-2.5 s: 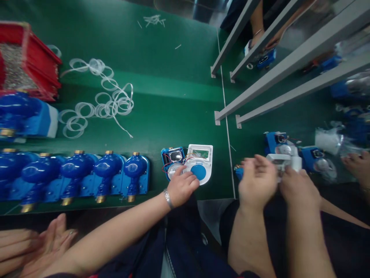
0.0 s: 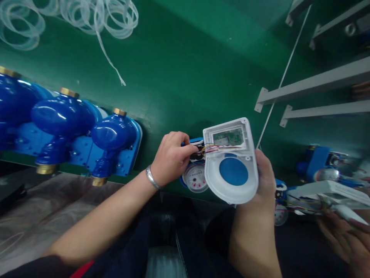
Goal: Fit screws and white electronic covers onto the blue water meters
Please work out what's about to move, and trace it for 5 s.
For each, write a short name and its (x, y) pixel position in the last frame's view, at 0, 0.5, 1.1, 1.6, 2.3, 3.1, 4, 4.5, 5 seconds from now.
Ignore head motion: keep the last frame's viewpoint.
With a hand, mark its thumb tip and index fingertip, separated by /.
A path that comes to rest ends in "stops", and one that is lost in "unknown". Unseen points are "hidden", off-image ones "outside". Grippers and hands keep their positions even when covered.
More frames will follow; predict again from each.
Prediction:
white electronic meter cover: (231, 160) (230, 155) (225, 164) (219, 163) (206, 162) (200, 159) (199, 154) (206, 161) (214, 162)
blue water meter with dial: (195, 167) (195, 168) (194, 168) (195, 167) (191, 168) (185, 169) (183, 154) (187, 161) (192, 164)
left hand: (190, 150)/(196, 151) (203, 161)/(192, 152) (200, 155)/(208, 136) (200, 156)/(198, 155) (196, 147)/(195, 153) (188, 151)/(194, 150) (198, 160)/(184, 135) (191, 157)/(186, 136) (193, 152)/(204, 143)
right hand: (250, 149)/(239, 145) (250, 138)/(234, 136) (234, 160)/(223, 138) (222, 168)/(222, 140) (203, 174)/(215, 144) (192, 172)/(209, 146) (190, 167)/(204, 145) (200, 168)/(215, 143) (211, 167)/(221, 144)

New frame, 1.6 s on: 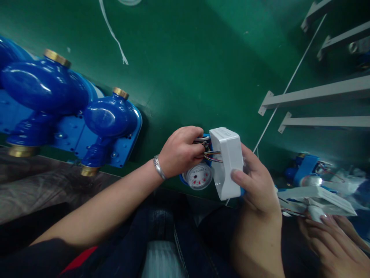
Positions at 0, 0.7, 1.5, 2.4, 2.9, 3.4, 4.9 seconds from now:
white electronic meter cover: (227, 162) (211, 160) (205, 156) (204, 151) (211, 159) (219, 161) (205, 155)
blue water meter with dial: (198, 164) (194, 165) (188, 165) (187, 150) (191, 157) (196, 161) (185, 161)
left hand: (205, 153)/(202, 151) (201, 143)/(198, 150) (192, 146)/(198, 146) (203, 157)/(190, 129) (195, 154)/(192, 130) (199, 148)/(210, 140) (193, 143)/(199, 126)
right hand: (232, 169)/(232, 139) (207, 172)/(222, 142) (195, 169)/(215, 144) (193, 164)/(210, 142) (204, 166)/(222, 141) (216, 166)/(227, 142) (196, 166)/(216, 142)

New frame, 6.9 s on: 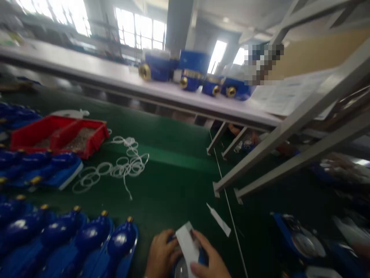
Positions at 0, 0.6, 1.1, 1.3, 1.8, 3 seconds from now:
white electronic meter cover: hidden (190, 246) (191, 249) (193, 248) (190, 250) (178, 243)
blue water meter with dial: hidden (179, 260) (176, 260) (176, 260) (174, 260) (168, 248)

